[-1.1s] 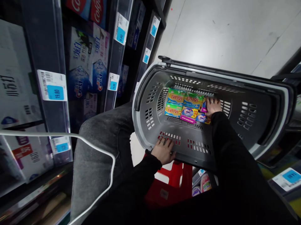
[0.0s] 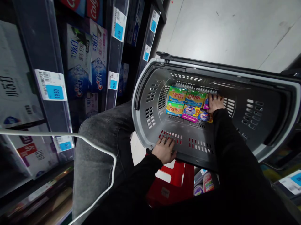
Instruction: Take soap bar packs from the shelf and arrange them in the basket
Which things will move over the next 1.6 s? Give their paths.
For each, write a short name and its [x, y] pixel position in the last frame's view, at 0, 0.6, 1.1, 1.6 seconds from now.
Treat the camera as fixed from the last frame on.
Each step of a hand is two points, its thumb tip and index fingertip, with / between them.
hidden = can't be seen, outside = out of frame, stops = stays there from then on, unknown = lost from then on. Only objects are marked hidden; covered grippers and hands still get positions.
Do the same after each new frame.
right hand: [205, 108]/[210, 93] [203, 118]/[207, 111] [206, 116]/[207, 110] [209, 108]/[221, 108]

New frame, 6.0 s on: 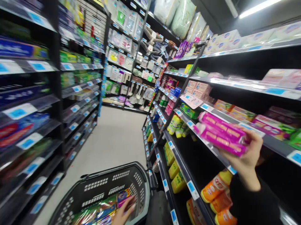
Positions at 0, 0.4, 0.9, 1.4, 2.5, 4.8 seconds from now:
magenta Liby soap twin pack: [222, 134] [149, 194] [137, 218] [139, 216] outside hidden
purple and yellow OMO soap pack: hidden hidden hidden hidden [129, 201] [131, 213]
right hand: [219, 146]/[241, 128] [152, 213]/[159, 177] outside/[145, 190] [143, 199]/[144, 200] outside outside

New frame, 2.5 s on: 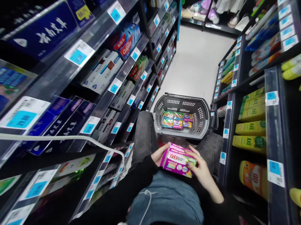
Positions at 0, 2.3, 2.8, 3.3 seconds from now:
magenta Liby soap twin pack: [179, 161] hidden [162, 112] [164, 112]
right hand: [187, 162]/[185, 152] [182, 128]/[185, 128] [188, 121]/[194, 121] [187, 121]/[194, 121]

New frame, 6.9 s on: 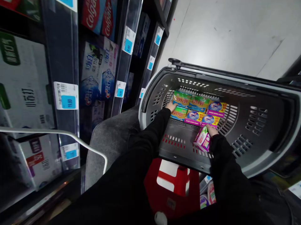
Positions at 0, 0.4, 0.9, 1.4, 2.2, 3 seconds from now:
magenta Liby soap twin pack: hidden [197, 132] [168, 99] [168, 100] [168, 101] hidden
left hand: [177, 104]/[175, 101] [180, 108]/[178, 107] [170, 105]/[165, 102] unknown

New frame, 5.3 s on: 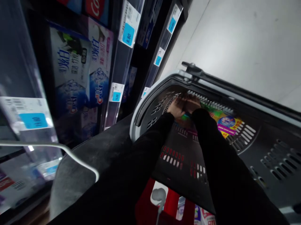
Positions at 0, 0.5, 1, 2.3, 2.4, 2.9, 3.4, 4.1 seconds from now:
left hand: [186, 111]/[185, 100] [189, 101]/[189, 98] [190, 97]/[191, 93] [180, 119]/[177, 106] [180, 118]/[178, 106] [190, 129]/[199, 119] [194, 127]/[203, 121] [183, 124]/[189, 109]

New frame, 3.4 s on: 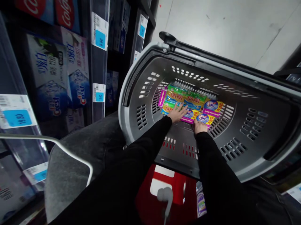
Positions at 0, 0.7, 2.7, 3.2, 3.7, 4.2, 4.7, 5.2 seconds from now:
left hand: [183, 118]/[189, 110] [173, 118]/[175, 102] unknown
right hand: [193, 124]/[196, 122] [180, 120]/[183, 116] unknown

